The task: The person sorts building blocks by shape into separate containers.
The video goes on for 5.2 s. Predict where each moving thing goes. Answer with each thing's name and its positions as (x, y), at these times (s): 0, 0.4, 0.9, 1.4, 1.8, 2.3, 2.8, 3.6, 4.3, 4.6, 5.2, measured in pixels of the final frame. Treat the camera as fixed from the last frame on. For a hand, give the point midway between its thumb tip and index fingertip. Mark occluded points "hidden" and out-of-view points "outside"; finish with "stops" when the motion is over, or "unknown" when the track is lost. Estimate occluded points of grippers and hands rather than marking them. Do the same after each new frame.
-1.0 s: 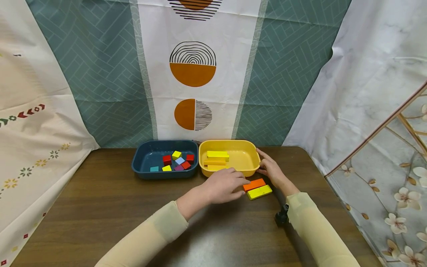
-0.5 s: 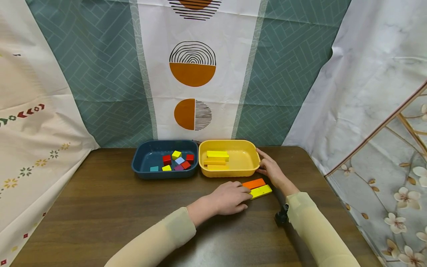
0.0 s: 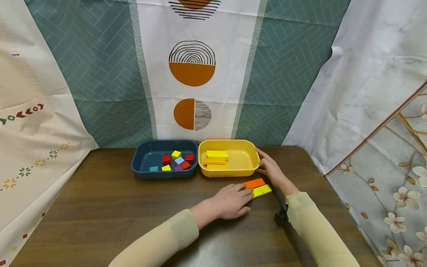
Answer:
long yellow block: (260, 192) (259, 192) (257, 194) (252, 197) (249, 199) (243, 203) (234, 206) (229, 205) stops
left hand: (251, 204) (250, 204) (246, 204) (241, 207) (237, 210) (230, 213) (220, 216) (221, 206) (223, 208) (222, 209) (222, 204)

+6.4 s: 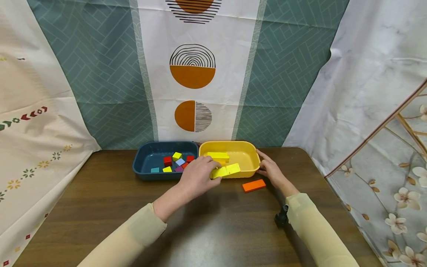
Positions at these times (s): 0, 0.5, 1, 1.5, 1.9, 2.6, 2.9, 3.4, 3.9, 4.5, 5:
long yellow block: (225, 171) (224, 156) (225, 152) (225, 153) (226, 154) (241, 168) stops
left hand: (218, 175) (217, 160) (217, 155) (218, 156) (220, 158) (222, 157) (224, 157) (236, 162) (245, 178) (247, 204) (248, 203)

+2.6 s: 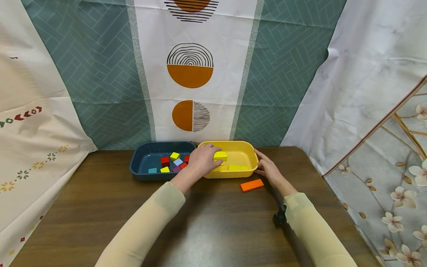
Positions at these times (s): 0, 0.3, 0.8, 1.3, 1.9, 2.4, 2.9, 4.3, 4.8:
long orange block: (252, 185) (252, 185) (252, 185) (252, 185) (252, 185) (252, 185) (253, 185) (239, 194) (230, 198)
left hand: (220, 157) (222, 157) (234, 162) (243, 178) (245, 204) (246, 203) (246, 202) (231, 207) (221, 209)

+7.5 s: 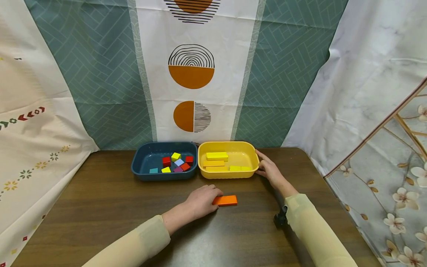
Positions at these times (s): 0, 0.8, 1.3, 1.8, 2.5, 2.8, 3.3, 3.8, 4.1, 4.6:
long orange block: (225, 200) (224, 199) (223, 196) (223, 191) (225, 179) (227, 170) (230, 159) (231, 150) (231, 147) hidden
left hand: (219, 202) (218, 201) (217, 198) (216, 193) (218, 182) (220, 174) (224, 162) (225, 153) (225, 150) unknown

